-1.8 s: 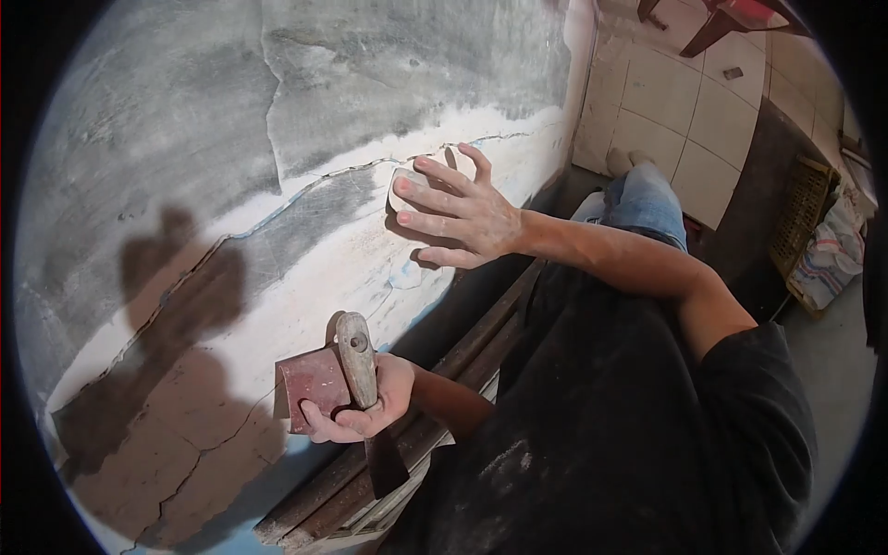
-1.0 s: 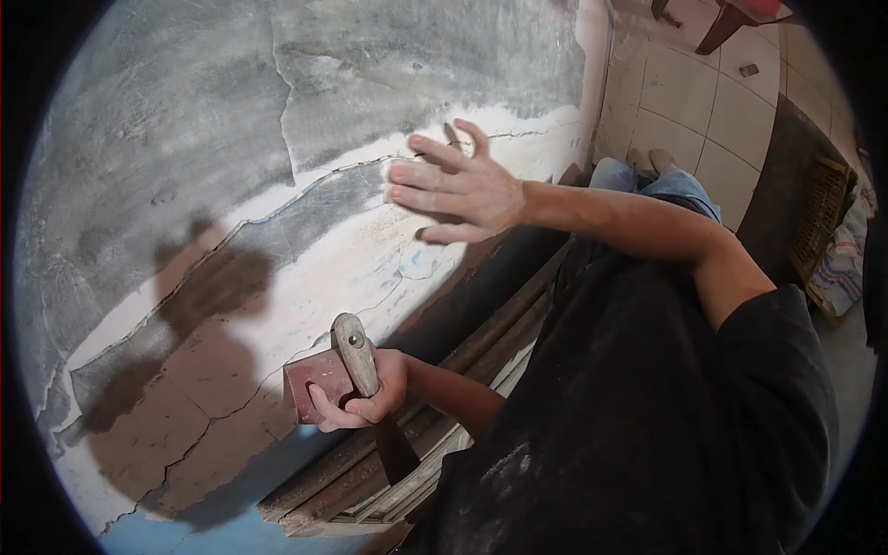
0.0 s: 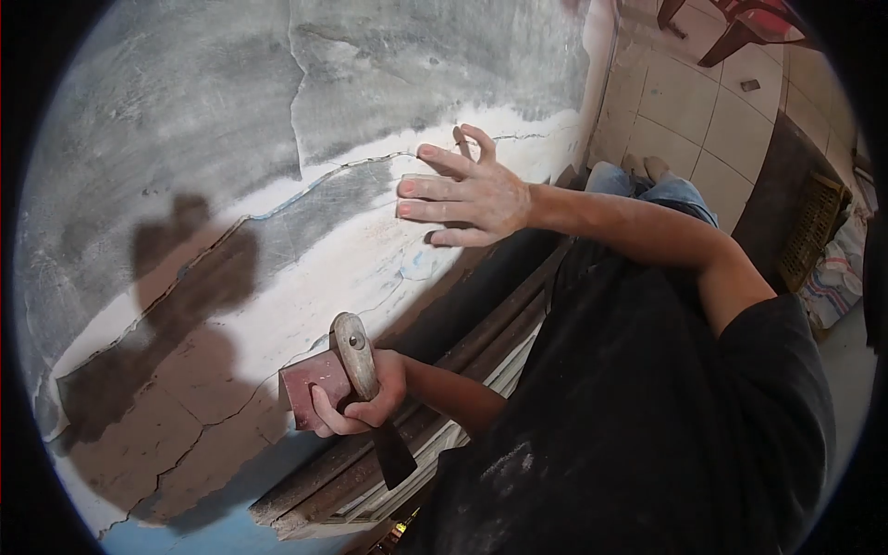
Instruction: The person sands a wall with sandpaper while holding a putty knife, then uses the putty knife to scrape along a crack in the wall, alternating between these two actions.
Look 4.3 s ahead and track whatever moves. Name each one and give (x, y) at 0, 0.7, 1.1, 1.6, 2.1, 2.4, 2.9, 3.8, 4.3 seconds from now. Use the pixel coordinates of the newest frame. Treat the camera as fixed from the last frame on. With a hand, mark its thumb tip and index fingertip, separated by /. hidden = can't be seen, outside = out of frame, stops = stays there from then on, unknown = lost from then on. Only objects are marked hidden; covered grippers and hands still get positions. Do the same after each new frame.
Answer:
beige-backed sandpaper piece: (413, 191) (419, 190) (417, 193) (415, 196) (425, 93) (445, 56) (478, 6) (370, 92) (379, 93)
left hand: (351, 417)/(309, 384) (347, 416)/(308, 384) (352, 413)/(309, 380) (342, 414)/(306, 375) (347, 413)/(313, 373) (352, 412)/(314, 374) (352, 407)/(318, 370) stops
right hand: (435, 244)/(398, 215) (440, 231)/(404, 200) (409, 224)/(371, 206) (402, 205)/(398, 197) (397, 98)/(398, 67) outside outside (369, 144)/(360, 110) (406, 101)/(396, 81)

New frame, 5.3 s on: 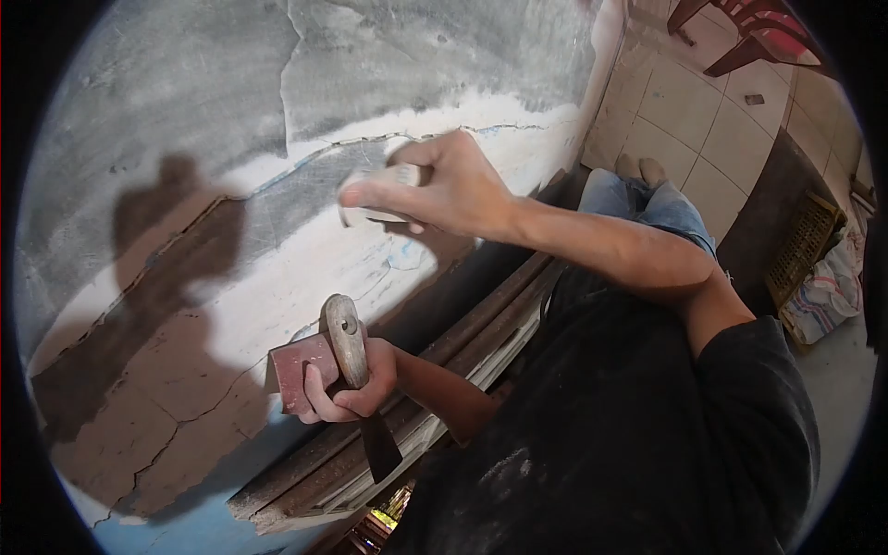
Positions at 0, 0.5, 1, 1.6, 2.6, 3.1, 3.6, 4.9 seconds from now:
beige-backed sandpaper piece: (384, 191) (402, 189) (414, 187) (418, 179) (419, 179) (377, 185) (418, 173) (439, 151)
right hand: (361, 199)/(396, 205) (371, 203)/(409, 212) (385, 194)/(419, 207) (387, 188)/(418, 192) (398, 183)/(428, 195) (354, 190)/(404, 208) (390, 176)/(424, 188) (409, 151)/(444, 166)

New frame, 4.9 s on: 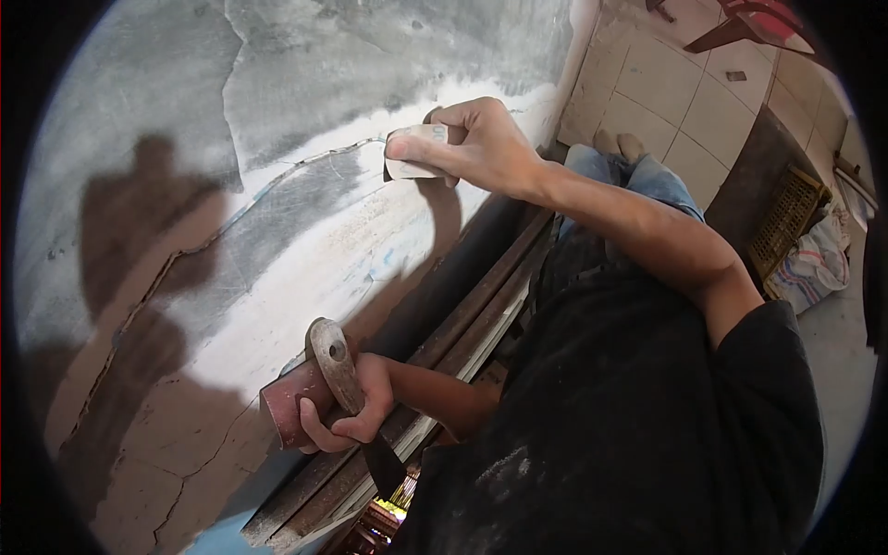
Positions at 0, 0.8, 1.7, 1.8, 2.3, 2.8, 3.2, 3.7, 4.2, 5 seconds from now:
beige-backed sandpaper piece: (418, 150) (380, 162) (380, 163) (374, 161) (398, 180) (384, 183) (372, 184) (362, 186) (382, 182) (386, 170)
right hand: (385, 155)/(424, 165) (363, 170)/(398, 175) (354, 172)/(406, 176) (352, 179)/(406, 181) (367, 202)/(423, 204) (376, 204)/(411, 199) (355, 205)/(389, 200) (353, 218)/(397, 179) (373, 202)/(401, 191) (370, 192)/(396, 181)

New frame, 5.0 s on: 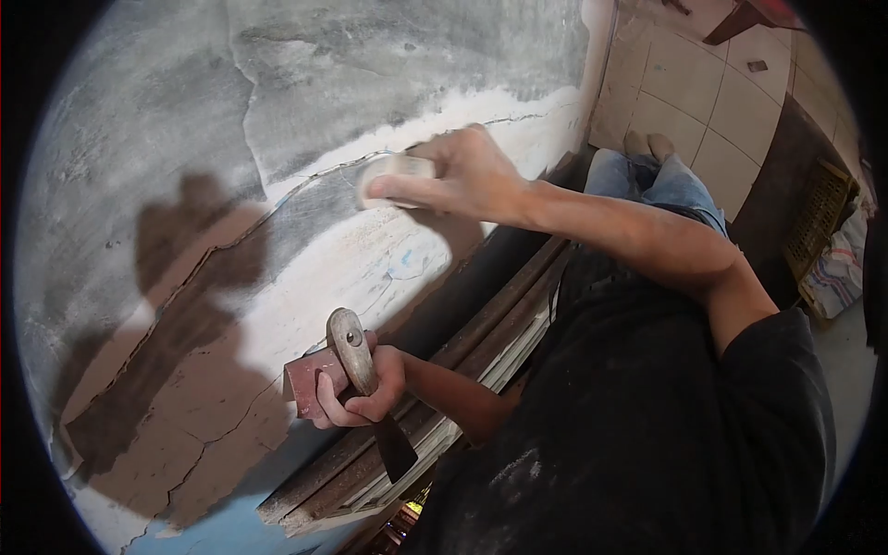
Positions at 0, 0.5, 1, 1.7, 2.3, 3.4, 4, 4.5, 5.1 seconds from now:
beige-backed sandpaper piece: (395, 179) (408, 173) (426, 167) (391, 161) (426, 161) (464, 156) (590, 156) (592, 161) (575, 157)
putty knife with wooden handle: (369, 394) (367, 393) (367, 393) (367, 393) (367, 392) (366, 394) (519, 236) (551, 208) (566, 210)
folded reddish-brown sandpaper: (316, 379) (316, 379) (315, 379) (316, 380) (316, 379) (313, 375) (545, 200) (565, 181) (560, 173)
left hand: (349, 412)/(318, 373) (346, 409)/(319, 370) (347, 411)/(318, 373) (346, 410)/(322, 372) (349, 410)/(321, 370) (343, 406)/(318, 365) (533, 204)/(553, 201) (567, 179)/(571, 181) (577, 193)/(571, 173)
right hand: (379, 199)/(408, 189) (396, 190)/(427, 181) (409, 185)/(437, 166) (371, 186)/(415, 175) (405, 176)/(438, 163) (442, 168)/(465, 159) (609, 157)/(612, 150) (599, 166)/(616, 151) (570, 154)/(573, 152)

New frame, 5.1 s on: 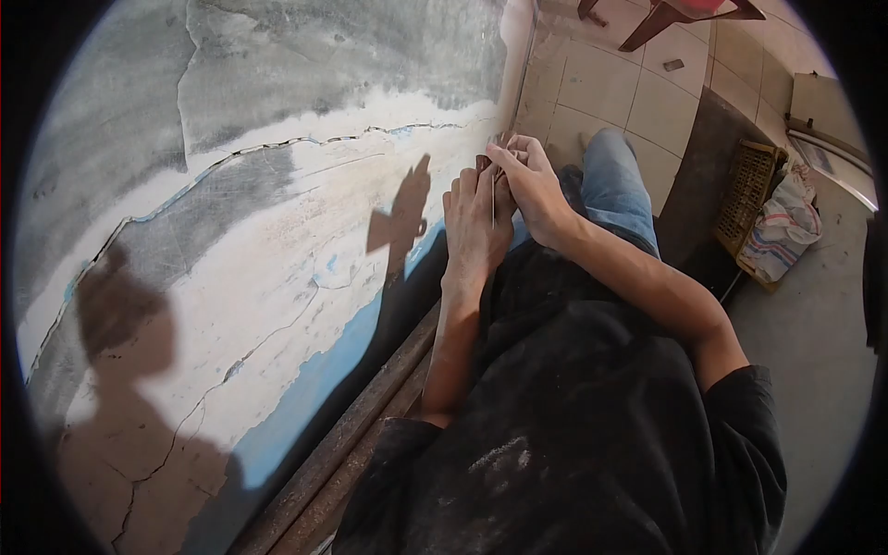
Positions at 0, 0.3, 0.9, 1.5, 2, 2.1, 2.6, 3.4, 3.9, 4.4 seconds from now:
beige-backed sandpaper piece: (498, 150) (469, 106) (338, 159) (405, 106) (339, 172) (344, 167) (346, 174) (383, 151) (357, 150) (364, 149)
putty knife with wooden handle: (494, 203) (432, 236) (362, 344) (373, 317) (382, 309) (383, 309) (391, 319) (388, 326) (342, 360) (340, 355)
folded reddish-brown sandpaper: (484, 166) (447, 196) (345, 291) (366, 259) (377, 251) (381, 251) (390, 257) (380, 261) (317, 305) (322, 300)
left hand: (503, 182)/(495, 166) (437, 202)/(447, 180) (354, 318)/(296, 309) (350, 294)/(356, 242) (368, 282)/(375, 230) (370, 282)/(382, 231) (381, 292)/(392, 236) (371, 303)/(330, 258) (332, 328)/(258, 346) (295, 376)/(273, 300)
right hand: (493, 145)/(496, 146) (466, 125)/(461, 94) (320, 210)/(294, 179) (419, 80)/(380, 83) (326, 175)/(334, 168) (331, 175)/(347, 174) (324, 182)/(349, 194) (364, 158)/(387, 172) (350, 160)/(368, 167) (348, 158)/(370, 167)

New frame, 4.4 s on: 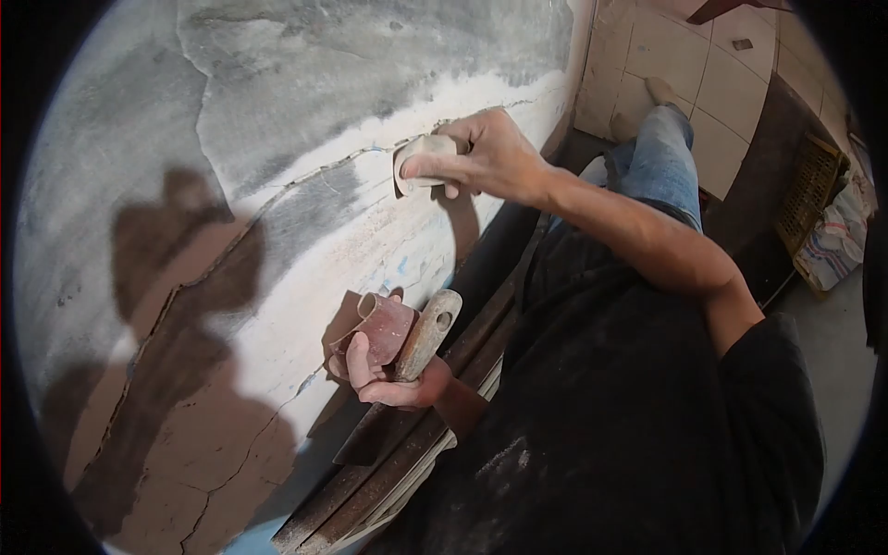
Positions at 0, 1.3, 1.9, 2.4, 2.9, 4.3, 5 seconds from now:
beige-backed sandpaper piece: (423, 161) (391, 185) (475, 148) (481, 175) (464, 184) (399, 165) (393, 170)
folded reddish-brown sandpaper: (386, 326) (379, 325) (384, 325) (386, 320) (384, 318) (367, 335) (362, 335)
left hand: (362, 401)/(337, 325) (363, 396)/(333, 324) (374, 392)/(353, 311) (375, 387)/(352, 311) (375, 388)/(357, 305) (355, 401)/(330, 331) (355, 401)/(328, 331)
right hand: (406, 175)/(431, 177) (360, 206)/(411, 213) (484, 140)/(492, 141) (487, 155)/(488, 126) (489, 168)/(473, 164) (390, 180)/(443, 192) (379, 183)/(399, 191)

